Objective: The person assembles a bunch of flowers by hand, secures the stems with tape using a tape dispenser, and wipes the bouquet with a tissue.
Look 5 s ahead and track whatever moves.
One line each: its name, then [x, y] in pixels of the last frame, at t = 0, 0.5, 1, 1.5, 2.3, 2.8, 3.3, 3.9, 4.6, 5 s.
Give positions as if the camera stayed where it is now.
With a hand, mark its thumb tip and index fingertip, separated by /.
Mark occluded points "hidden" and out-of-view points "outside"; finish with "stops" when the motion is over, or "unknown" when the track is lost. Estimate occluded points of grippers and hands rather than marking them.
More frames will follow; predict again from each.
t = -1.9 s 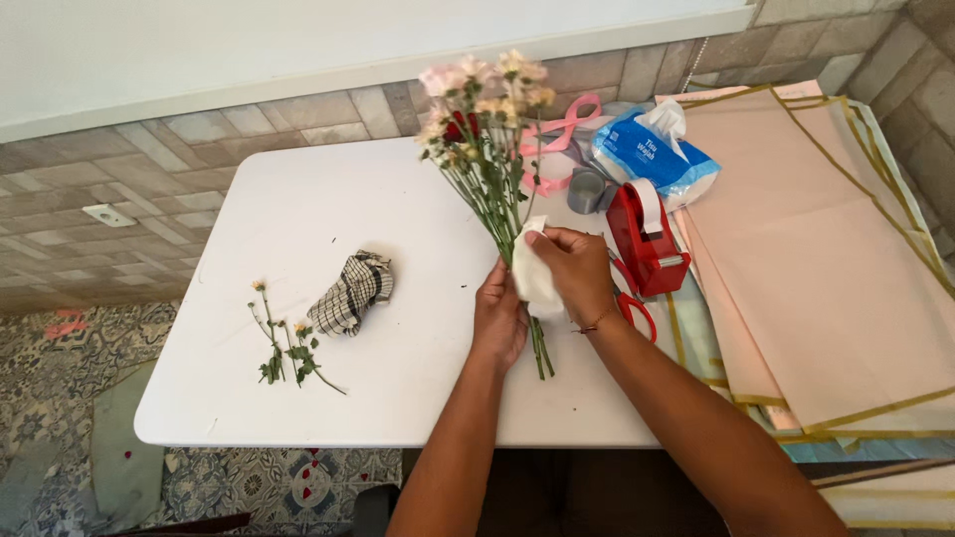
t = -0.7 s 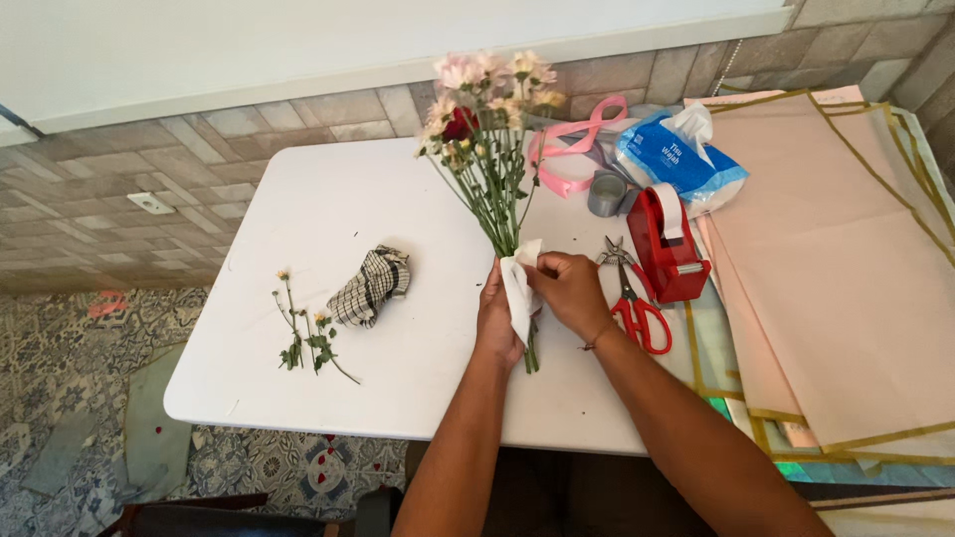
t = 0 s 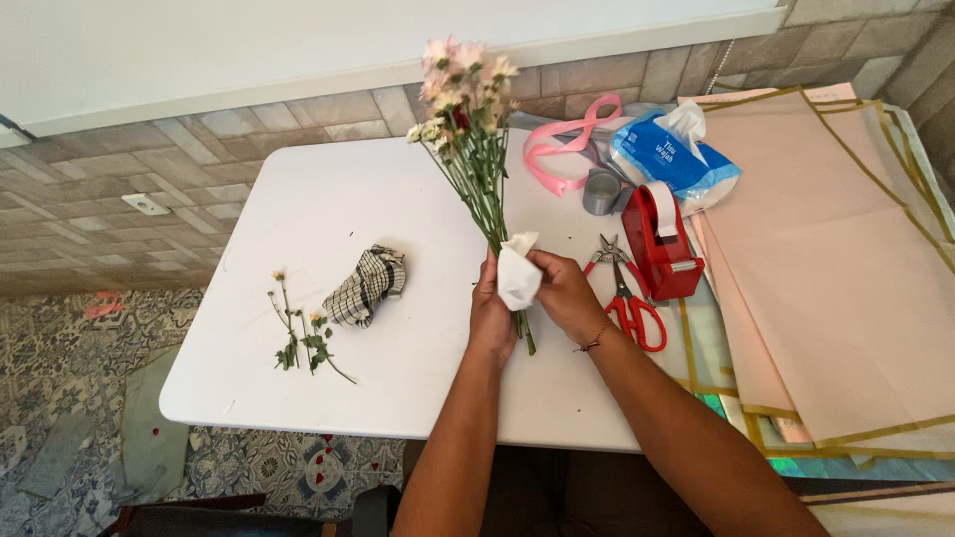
bunch of pink and red flowers: [479, 179] [438, 203] [407, 231] [417, 225] [424, 205] [412, 219] [421, 211] [415, 211] [410, 218] [405, 219]
white tissue: [518, 273] [509, 277] [526, 285] [514, 295] [509, 309] [505, 309] [506, 318] [518, 316] [530, 319] [529, 319]
left hand: [508, 263]/[493, 236] [500, 262]/[489, 242] [491, 264]/[478, 244] [503, 267]/[490, 246] [489, 262]/[480, 240] [481, 263]/[472, 242] [480, 263]/[483, 251] [475, 260]/[477, 247] [476, 259]/[478, 247] [484, 261]/[480, 245]
right hand: [506, 277]/[505, 262] [511, 279]/[507, 274] [539, 286]/[533, 283] [529, 282]/[527, 290] [517, 292]/[526, 313] [519, 299]/[515, 318] [518, 315]/[527, 332] [530, 328]/[540, 339] [546, 328]/[544, 338] [554, 325]/[560, 340]

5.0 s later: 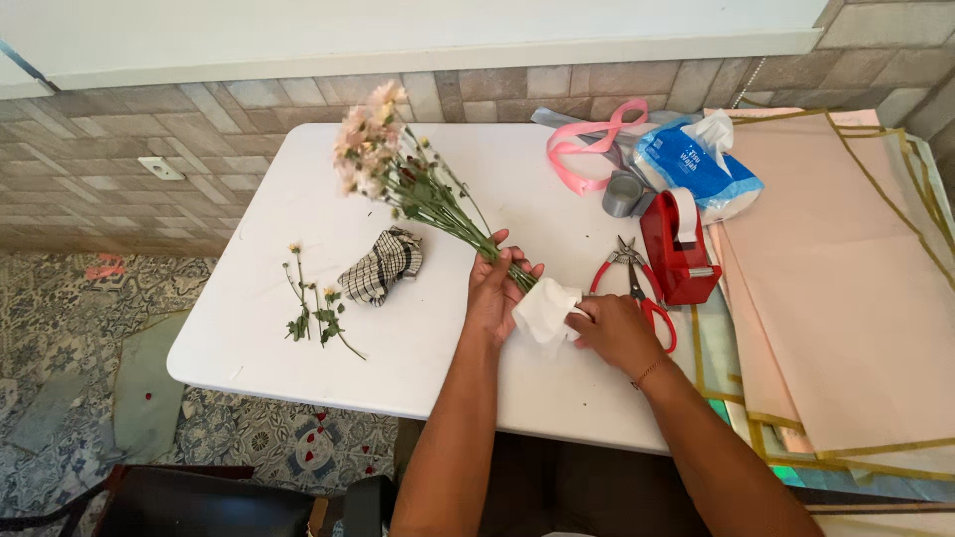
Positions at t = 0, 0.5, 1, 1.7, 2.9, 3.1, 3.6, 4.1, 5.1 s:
bunch of pink and red flowers: [434, 201] [461, 215] [474, 211] [505, 218] [485, 211] [483, 211] [467, 206] [482, 208] [559, 214]
white tissue: [546, 312] [587, 312] [544, 318] [557, 290] [564, 324] [562, 325] [623, 326] [574, 347] [596, 354]
left hand: [508, 250]/[505, 234] [523, 264]/[526, 235] [537, 280]/[543, 238] [549, 267]/[560, 250] [527, 258]/[539, 248] [526, 260]/[537, 251] [519, 254]/[526, 243] [529, 259]/[539, 246] [568, 289]/[550, 269]
right hand: [571, 320]/[575, 335] [607, 333]/[580, 305] [558, 311]/[555, 320] [562, 295]/[558, 300] [572, 337]/[564, 347] [581, 346]/[569, 361] [635, 344]/[621, 315] [564, 364]/[566, 362] [596, 357]/[589, 363]

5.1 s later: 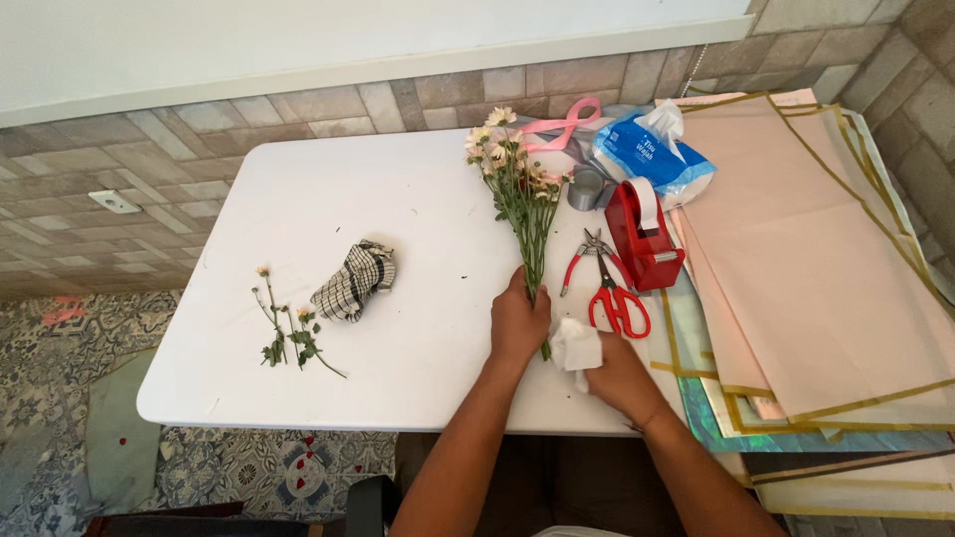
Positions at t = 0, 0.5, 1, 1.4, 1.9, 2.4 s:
white tissue: [575, 348] [707, 252] [736, 192] [708, 171] [576, 288] [349, 316]
left hand: [541, 287]/[522, 268] [551, 298]/[528, 269] [549, 294]/[537, 275] [544, 287]/[540, 275] [584, 305]/[578, 270] [338, 326]/[334, 310]
right hand: [575, 350]/[569, 357] [726, 267]/[717, 287] [748, 204]/[740, 203] [729, 186]/[719, 180] [584, 298]/[584, 266] [455, 330]/[447, 308]

